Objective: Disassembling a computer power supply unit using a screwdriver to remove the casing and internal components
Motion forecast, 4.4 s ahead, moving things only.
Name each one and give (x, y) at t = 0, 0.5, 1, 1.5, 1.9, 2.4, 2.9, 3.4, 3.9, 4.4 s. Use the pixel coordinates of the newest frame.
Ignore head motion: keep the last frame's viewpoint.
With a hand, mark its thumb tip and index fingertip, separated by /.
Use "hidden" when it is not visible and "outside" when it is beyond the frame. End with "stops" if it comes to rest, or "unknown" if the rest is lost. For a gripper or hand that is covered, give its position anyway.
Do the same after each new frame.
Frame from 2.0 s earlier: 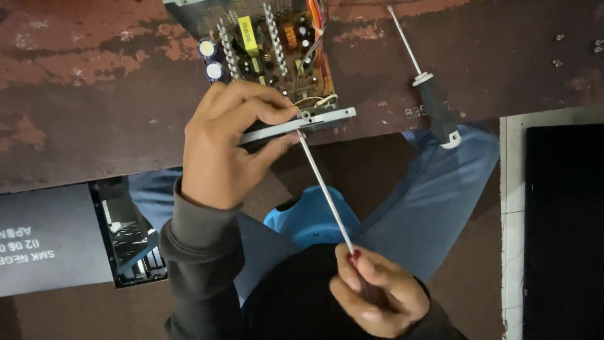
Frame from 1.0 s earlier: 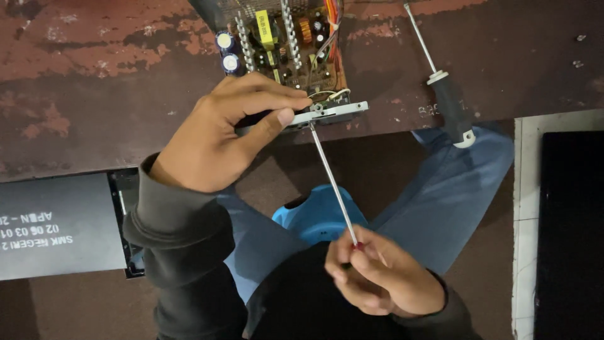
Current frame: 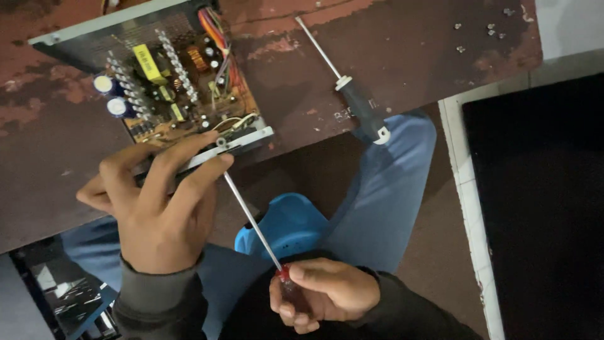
red-handled screwdriver: (268, 248) (271, 251) (281, 244) (279, 249) (310, 242) (391, 153) (486, 115) (515, 35) (491, 117) (286, 232)
small silver screw: hidden hidden hidden hidden (213, 197) (318, 233) (384, 156) (471, 62) (471, 60) hidden
left hand: (210, 165)/(227, 150) (201, 176)/(231, 160) (190, 178)/(211, 162) (188, 174)/(214, 162) (231, 195)/(226, 199) (295, 263)/(327, 240) (327, 203)/(320, 199) (247, 200)/(242, 201) (196, 184)/(131, 178) (187, 180)/(142, 149)
right hand: (294, 269)/(277, 300) (288, 288)/(288, 300) (295, 271)/(288, 290) (291, 284)/(287, 292) (307, 288)/(310, 290) (335, 234)/(326, 227) (398, 157)/(400, 157) (479, 62)/(476, 68) (439, 146)/(431, 136) (307, 255)/(293, 234)

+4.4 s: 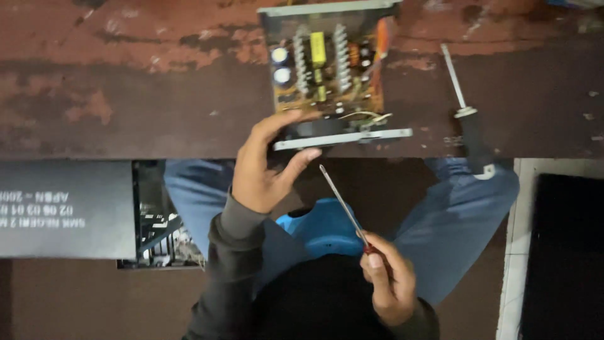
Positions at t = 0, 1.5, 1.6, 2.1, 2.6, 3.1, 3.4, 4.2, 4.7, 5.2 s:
red-handled screwdriver: (358, 229) (319, 231) (316, 232) (309, 228) (304, 232) (299, 230) (294, 233) (298, 231) (299, 231) (303, 236)
left hand: (315, 150)/(299, 111) (295, 153)/(292, 129) (294, 152)/(291, 128) (288, 148)/(288, 125) (286, 146)/(286, 132) (279, 148)/(258, 139) (280, 148)/(266, 142) (277, 147)/(274, 146) (279, 148)/(276, 149) (289, 157)/(287, 154)
right hand: (373, 256)/(361, 233) (328, 260)/(301, 279) (329, 264)/(306, 288) (306, 272)/(306, 270) (307, 276)/(297, 280) (304, 265)/(280, 286) (303, 268)/(276, 284) (307, 270)/(289, 289) (305, 270)/(291, 287) (307, 279)/(308, 286)

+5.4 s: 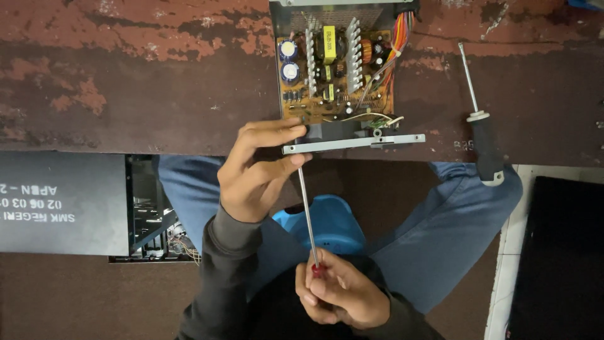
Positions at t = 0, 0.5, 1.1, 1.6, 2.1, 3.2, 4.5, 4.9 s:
red-handled screwdriver: (311, 239) (410, 231) (526, 223) outside outside (360, 214) (357, 219) (353, 216)
small silver screw: hidden (351, 241) (442, 230) outside outside stops
left hand: (305, 157)/(299, 163) (350, 231)/(342, 234) (432, 263)/(440, 246) (441, 242)/(443, 229) (467, 227)/(473, 218) (318, 168)/(295, 112) (301, 144)/(302, 122) (294, 147)/(299, 122)
right hand: (314, 281)/(318, 286) (370, 256)/(359, 262) (457, 233)/(450, 233) outside outside (363, 240)/(355, 215) (373, 242)/(344, 247) (364, 241)/(346, 262)

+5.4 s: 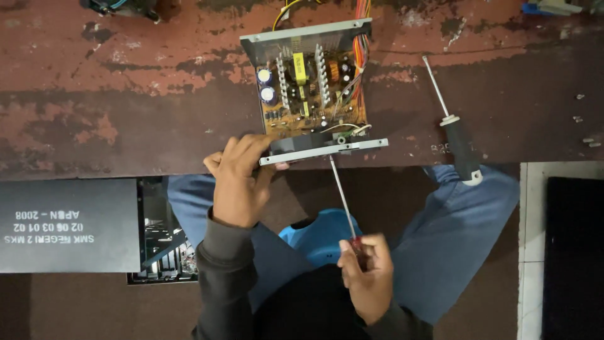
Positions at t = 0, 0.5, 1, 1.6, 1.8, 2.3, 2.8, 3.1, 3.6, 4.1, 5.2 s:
red-handled screwdriver: (350, 221) (342, 221) (347, 226) (355, 225) (352, 227) (336, 231) (337, 226) (340, 236) (337, 236) (342, 238) (336, 237)
left hand: (270, 165)/(280, 138) (268, 165)/(279, 141) (296, 175)/(286, 134) (315, 164)/(326, 133) (307, 162)/(324, 131) (314, 162)/(318, 141) (313, 165)/(315, 140) (306, 165)/(313, 142) (301, 167)/(315, 141) (299, 171)/(314, 142) (296, 177)/(318, 144)
right hand: (341, 247)/(346, 252) (357, 243)/(333, 258) (359, 248)/(357, 271) (372, 244)/(368, 263) (366, 250)/(354, 265) (345, 257)/(332, 276) (338, 256)/(335, 270) (350, 258)/(335, 279) (342, 265)/(331, 275) (348, 266)/(332, 279) (333, 213)/(321, 210)

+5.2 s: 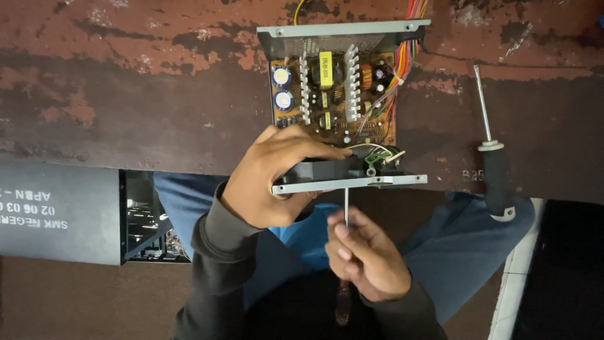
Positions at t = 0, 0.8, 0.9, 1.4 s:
right hand: (344, 229)/(331, 223) (351, 197)/(343, 198) (349, 199)/(350, 204) (348, 201)/(351, 211)

